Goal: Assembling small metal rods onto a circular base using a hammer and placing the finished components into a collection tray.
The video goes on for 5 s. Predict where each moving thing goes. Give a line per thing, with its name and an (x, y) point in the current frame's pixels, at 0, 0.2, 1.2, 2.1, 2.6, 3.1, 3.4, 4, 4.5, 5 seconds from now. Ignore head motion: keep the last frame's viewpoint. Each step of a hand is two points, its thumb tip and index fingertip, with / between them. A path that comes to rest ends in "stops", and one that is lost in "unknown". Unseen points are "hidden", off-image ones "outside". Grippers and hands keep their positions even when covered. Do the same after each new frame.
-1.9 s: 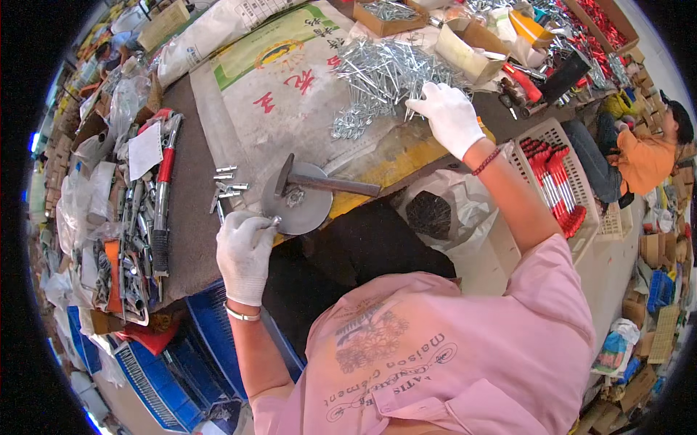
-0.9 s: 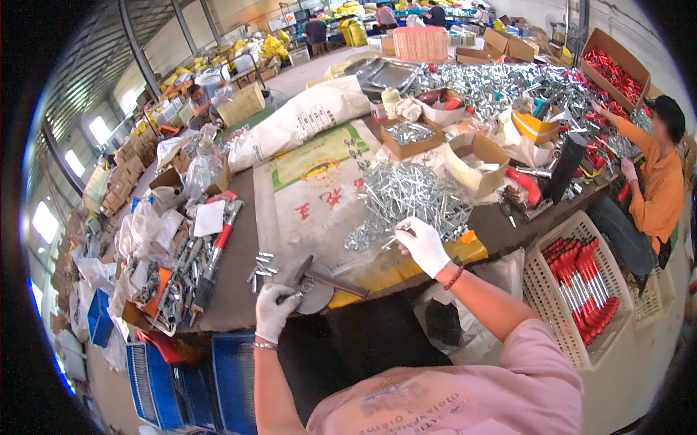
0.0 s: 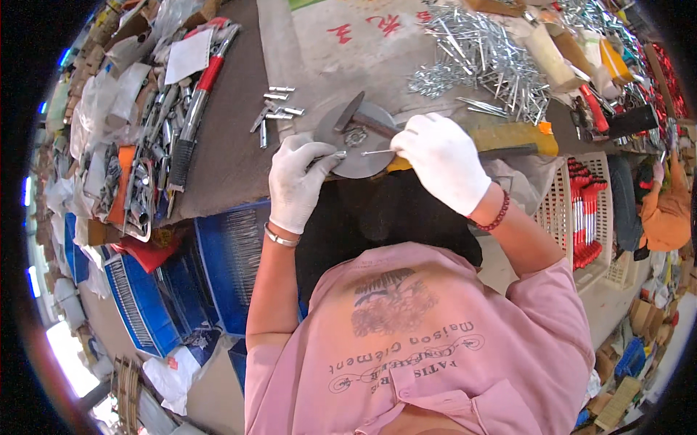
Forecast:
hammer with dark wooden handle: (376, 125) (376, 125) (376, 125) (376, 125) (376, 125) (376, 125) (397, 119) (381, 142) (382, 120) (382, 120)
short chrome socket: (333, 156) (334, 159) (337, 167) (340, 164) (345, 162) (347, 155) (351, 156) (345, 162) (342, 164) (332, 172)
thin steel rod: (378, 152) (362, 154) (371, 156) (373, 153) (374, 152) (376, 151) (377, 150) (370, 155) (366, 179) (351, 194)
left hand: (336, 159)/(331, 151) (332, 168)/(328, 158) (338, 173)/(333, 168) (337, 170)/(333, 165) (343, 170)/(337, 165) (345, 162)/(341, 159) (353, 162)/(346, 160) (341, 170)/(335, 163) (339, 177)/(334, 164) (343, 193)/(325, 169)
right hand: (405, 150)/(404, 149) (386, 155)/(383, 153) (450, 103)/(449, 100) (448, 95)/(448, 95) (361, 153)/(359, 150) (364, 155)/(353, 143) (410, 131)/(399, 108) (405, 163)/(377, 139) (386, 193)/(387, 185) (366, 222)/(357, 207)

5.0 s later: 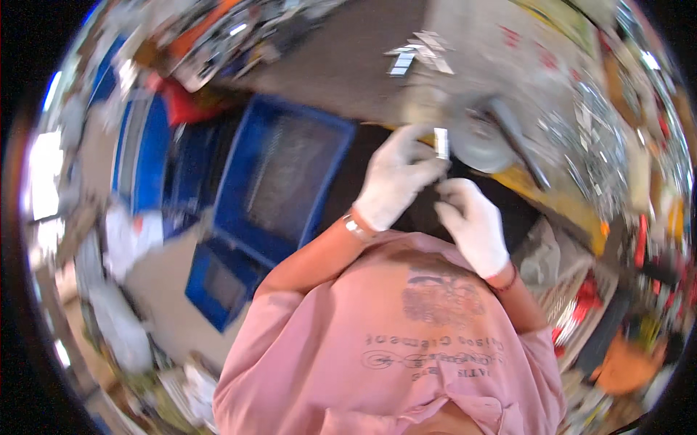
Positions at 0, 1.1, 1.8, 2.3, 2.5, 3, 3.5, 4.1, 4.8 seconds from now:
short chrome socket: (402, 64) (402, 64) (401, 50) (469, 141) (463, 143) stops
thin steel rod: hidden hidden (575, 177) (529, 158) (483, 155) (473, 151) (472, 151) (484, 156) (489, 156)
left hand: (442, 168)/(434, 136) (251, 208)/(252, 211) (386, 62)/(384, 38) (447, 137)/(452, 128) (446, 147)/(453, 137) (451, 148)/(454, 140) (447, 149)/(449, 139) (449, 150)/(450, 143) (451, 150)/(454, 144)
right hand: (441, 207)/(441, 188) (540, 171)/(541, 151) (567, 192)/(568, 189) (537, 172)/(540, 166) (492, 166)/(492, 164) (488, 157)/(486, 158) (488, 161)/(484, 158) (547, 153)/(546, 152) (563, 148)/(562, 147)

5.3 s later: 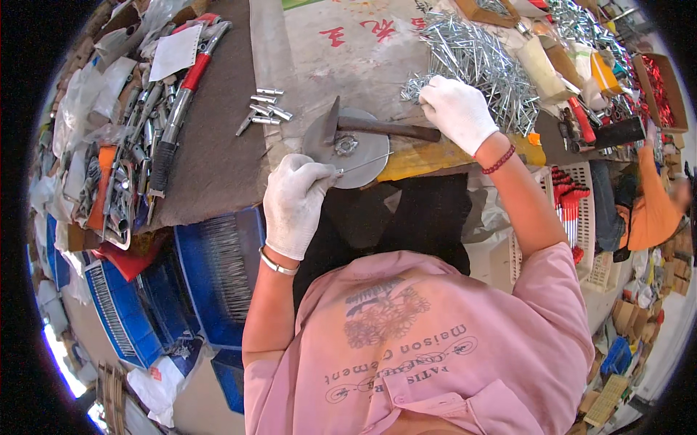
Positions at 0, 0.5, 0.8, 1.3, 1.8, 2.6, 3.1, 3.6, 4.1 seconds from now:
hammer with dark wooden handle: (376, 127) (376, 127) (376, 127) (376, 127) (386, 153) (370, 129) stops
short chrome socket: (334, 174) (336, 173) (335, 172) (337, 170) (334, 170) (334, 175) (331, 175) (231, 247) hidden
thin steel rod: (368, 162) (358, 165) (359, 164) (361, 163) (364, 162) (360, 179) (352, 205) (265, 263) hidden
small steel pin: hidden (361, 151) (340, 170) hidden hidden hidden hidden hidden hidden
left hand: (333, 180)/(329, 174) (333, 179)/(330, 174) (332, 181)/(328, 173) (334, 177)/(330, 170) (329, 179)/(326, 171) (331, 183)/(327, 174) (330, 198)/(313, 171) (241, 261)/(226, 253) (227, 316)/(228, 316)
right hand: (430, 101)/(432, 104) (374, 150)/(372, 146) (354, 170)/(351, 166) (359, 169)/(352, 159) (409, 171)/(396, 146) (380, 189)/(389, 181) (361, 229)/(356, 219) (378, 163)/(360, 141) (383, 157)/(367, 142)

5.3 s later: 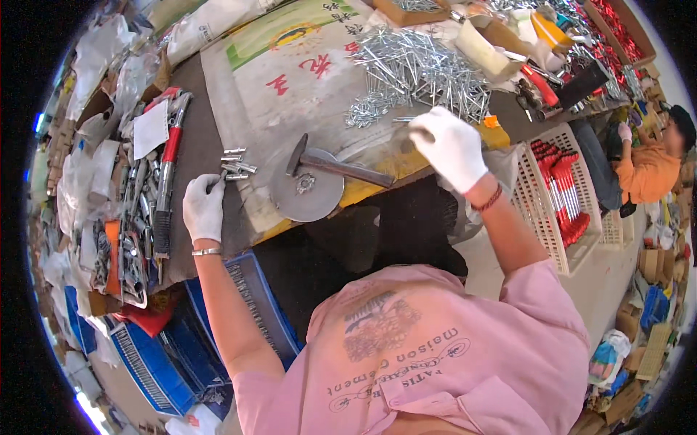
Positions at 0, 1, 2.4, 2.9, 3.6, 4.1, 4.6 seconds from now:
short chrome socket: (222, 177) (294, 206) (304, 212) stops
thin steel rod: (405, 120) (319, 195) (333, 195) (335, 195) (333, 195) hidden hidden
small steel pin: hidden hidden hidden hidden (350, 146) (311, 206) (310, 207)
left hand: (219, 182)/(215, 179) (299, 211)/(295, 204) (304, 219)/(299, 214) stops
right hand: (413, 137)/(412, 134) (340, 193)/(337, 192) (393, 118)/(393, 116) (392, 122)/(390, 117) (362, 147)/(363, 140) (320, 202)/(318, 198) (319, 203)/(318, 198)

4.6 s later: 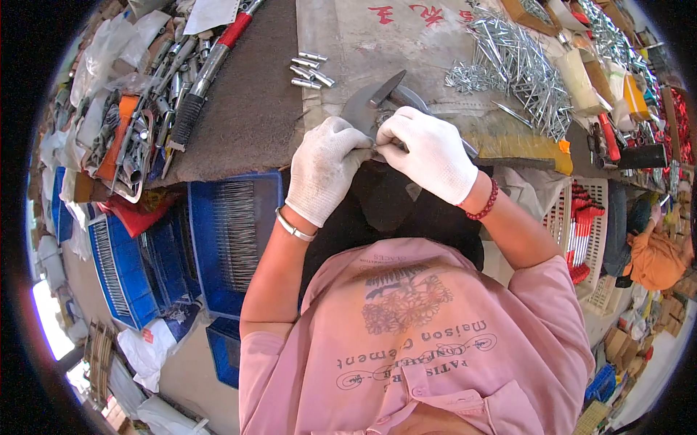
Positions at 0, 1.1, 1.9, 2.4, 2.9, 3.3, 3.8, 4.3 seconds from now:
hammer with dark wooden handle: (408, 101) (428, 126) (413, 108) stops
short chrome socket: (370, 149) (370, 145) (370, 148) (366, 145) (239, 249) (236, 285) hidden hidden
thin steel rod: hidden (403, 144) (397, 156) (387, 171) (260, 254) (253, 286) hidden hidden
left hand: (366, 154)/(364, 148) (361, 155)/(360, 146) (361, 156)/(361, 146) (232, 202)/(218, 185) (250, 316)/(244, 320) (251, 305)/(244, 306) stops
right hand: (387, 146)/(389, 140) (447, 150)/(438, 115) (415, 170)/(419, 159) (401, 193)/(393, 188) (279, 266)/(274, 266) (261, 288)/(261, 288) (265, 285)/(265, 281) (253, 274)/(252, 271)

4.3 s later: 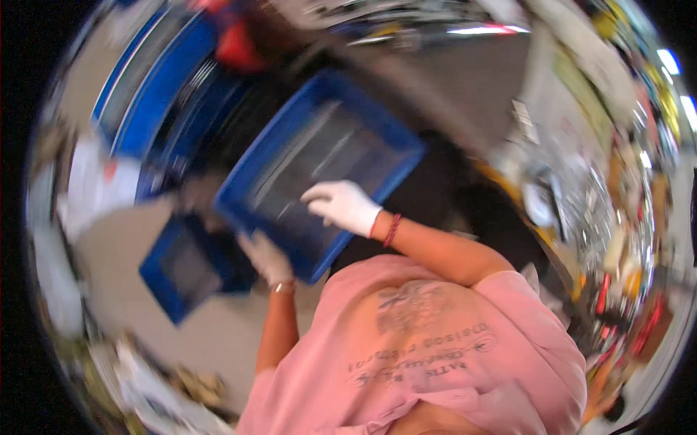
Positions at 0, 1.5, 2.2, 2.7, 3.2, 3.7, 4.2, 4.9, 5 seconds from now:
hammer with dark wooden handle: (558, 204) (558, 204) (558, 204) (558, 204) (558, 204) (558, 204) (558, 204) (553, 219) (554, 221)
thin steel rod: hidden (575, 237) (530, 207) (527, 206) (535, 214) (528, 207) (531, 210) stops
left hand: (260, 226)/(245, 222) (519, 192)/(529, 187) (518, 197)/(523, 192) stops
right hand: (318, 201)/(311, 197) (575, 242)/(579, 234) (537, 221)/(539, 220) (532, 215)/(534, 214) (565, 212)/(566, 210) (543, 209)/(546, 207) (531, 205)/(533, 205) (548, 239)/(561, 215) (545, 246)/(556, 221)

